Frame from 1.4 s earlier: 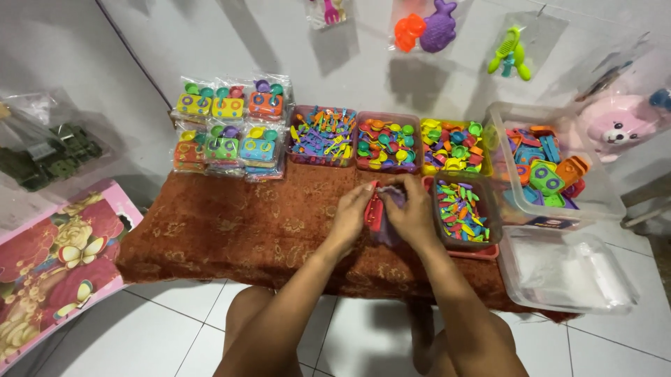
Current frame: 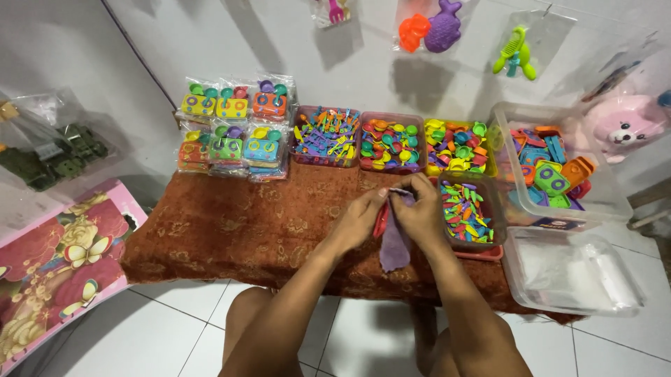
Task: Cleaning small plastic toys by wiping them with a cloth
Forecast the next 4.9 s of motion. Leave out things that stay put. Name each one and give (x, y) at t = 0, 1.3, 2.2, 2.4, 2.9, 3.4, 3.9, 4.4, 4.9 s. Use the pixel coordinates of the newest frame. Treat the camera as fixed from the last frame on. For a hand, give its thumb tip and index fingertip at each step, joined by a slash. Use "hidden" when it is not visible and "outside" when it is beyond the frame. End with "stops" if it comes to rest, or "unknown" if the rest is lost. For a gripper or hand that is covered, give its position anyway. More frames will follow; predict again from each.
purple and grey cloth: (394, 241) (386, 210) (369, 209) (368, 179) (385, 179) (386, 189) (381, 183) (376, 193) (379, 218)
red toy stove: (382, 217) (368, 190) (360, 182) (354, 183) (355, 184) (360, 188) (365, 197) (357, 183) (358, 192)
left hand: (383, 194)/(386, 215) (375, 194)/(371, 178) (364, 184)/(361, 171) (356, 178)/(353, 171) (354, 179)/(355, 177) (370, 196)/(363, 184) (361, 187)/(374, 178) (336, 172)/(347, 163) (348, 185)/(345, 177)
right hand: (392, 195)/(394, 191) (389, 185)/(392, 182) (380, 202)/(372, 192) (377, 202)/(371, 194) (381, 206)/(377, 203) (381, 204)/(379, 200) (377, 203)/(373, 199) (381, 203)/(377, 200) (384, 206)/(383, 200)

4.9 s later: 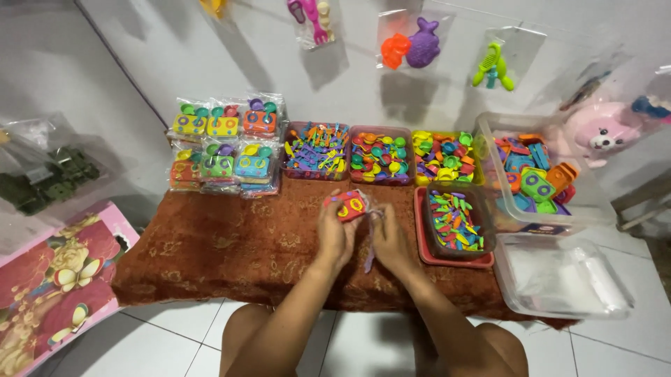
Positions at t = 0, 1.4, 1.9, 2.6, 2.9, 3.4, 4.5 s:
purple and grey cloth: (372, 230) (357, 209) (363, 216) (370, 225) (359, 213) (360, 197) (361, 206)
red toy stove: (351, 205) hidden hidden hidden hidden hidden (357, 245)
yellow toy pot: hidden hidden hidden (369, 211) (356, 201) (364, 194) hidden
left hand: (341, 199)/(338, 191) (351, 202)/(354, 204) (354, 197)/(354, 205) (342, 195)/(365, 191) (322, 190)/(346, 184) (343, 196)/(352, 193) (357, 201)/(357, 195)
right hand: (376, 219)/(375, 213) (449, 165)/(448, 165) (446, 174)/(446, 172) (377, 196)/(378, 187) (385, 213)/(387, 214) (370, 215)/(371, 202) (366, 212)/(370, 212)

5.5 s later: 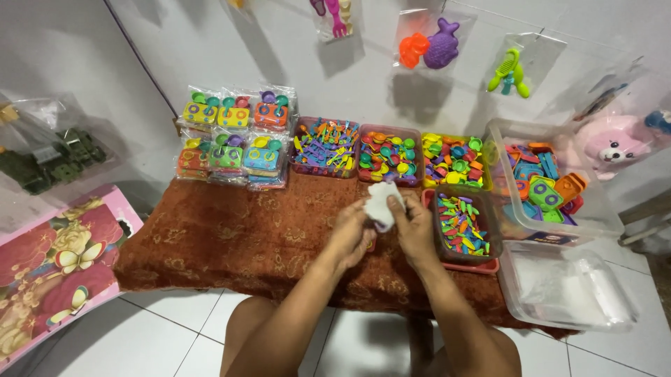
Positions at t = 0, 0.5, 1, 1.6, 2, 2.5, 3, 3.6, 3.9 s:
left hand: (373, 206)/(376, 200) (379, 211)/(376, 198) (371, 200)/(371, 197) (375, 198)/(374, 199) (383, 206)/(383, 194) (381, 203)/(384, 199) (372, 201)/(374, 194) (388, 208)/(379, 193) (384, 201)/(386, 194)
right hand: (388, 199)/(385, 214) (388, 202)/(385, 214) (388, 206)/(378, 207) (389, 203)/(379, 204) (403, 196)/(394, 204) (400, 199)/(390, 205) (390, 204)/(379, 206) (388, 206)/(378, 208) (398, 200)/(389, 200)

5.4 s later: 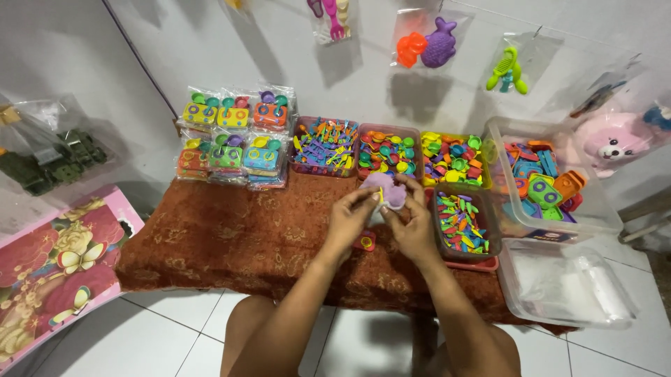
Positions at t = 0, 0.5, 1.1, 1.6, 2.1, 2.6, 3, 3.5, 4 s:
purple and grey cloth: (384, 195) (387, 210) (378, 202) (382, 220) (376, 219) (391, 228) (357, 223) (337, 220) (332, 219)
yellow toy pot: (380, 196) (378, 197) (377, 198) (374, 203) (369, 205) (332, 224) hidden hidden hidden
left hand: (378, 199)/(377, 188) (378, 208)/(378, 198) (378, 207)/(374, 191) (374, 208)/(376, 197) (368, 201)/(368, 206) (335, 233)/(331, 226) (336, 224)/(326, 213) (291, 212)/(313, 199) (283, 208)/(313, 203)
right hand: (380, 209)/(383, 198) (382, 206)/(381, 205) (378, 216)/(383, 203) (382, 236)/(375, 212) (389, 220)/(380, 214) (399, 201)/(403, 202) (379, 211)/(384, 196) (408, 167)/(410, 164) (379, 170)/(375, 165)

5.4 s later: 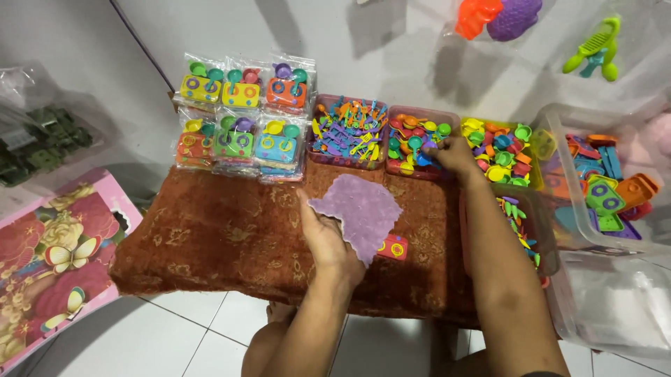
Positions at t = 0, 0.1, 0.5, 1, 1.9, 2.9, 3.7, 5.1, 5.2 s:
purple and grey cloth: (360, 213) (361, 213) (363, 213) (373, 202) (405, 215) (434, 285) (425, 280) (440, 210) (439, 212)
purple toy pan: (429, 151) (429, 152) (428, 153) (443, 137) (413, 200) hidden hidden hidden hidden
left hand: (303, 194)/(334, 182) (304, 194)/(337, 184) (309, 198)/(339, 187) (332, 198)/(354, 180) (395, 193)/(398, 170) (414, 293)/(424, 273) (407, 277)/(414, 262) (417, 208)/(433, 191) (420, 213)/(433, 192)
right hand: (428, 153)/(437, 156) (426, 155)/(436, 154) (438, 156)/(432, 148) (451, 141)/(452, 135) (436, 207)/(432, 198) (441, 296)/(451, 284) (432, 278)/(433, 296) (448, 202)/(451, 220) (450, 202)/(453, 222)

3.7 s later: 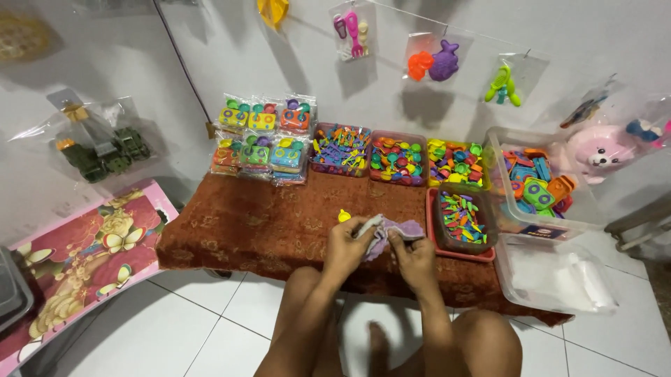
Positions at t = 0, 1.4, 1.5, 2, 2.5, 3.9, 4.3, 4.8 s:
purple and grey cloth: (386, 232) (397, 186) (396, 188) (402, 191) (400, 194) stops
left hand: (373, 232)/(378, 221) (381, 186)/(391, 174) (383, 190)/(391, 174) (387, 194)/(397, 180) (387, 192)/(398, 180) (390, 191)/(394, 176) (389, 190)/(397, 174) (386, 197)/(395, 184)
right hand: (390, 230)/(392, 244) (402, 181)/(404, 193) (402, 180)/(405, 193) (403, 190)/(408, 192) (403, 192)/(406, 196) (401, 192)/(402, 200) (403, 194)/(402, 202) (399, 198)/(401, 199)

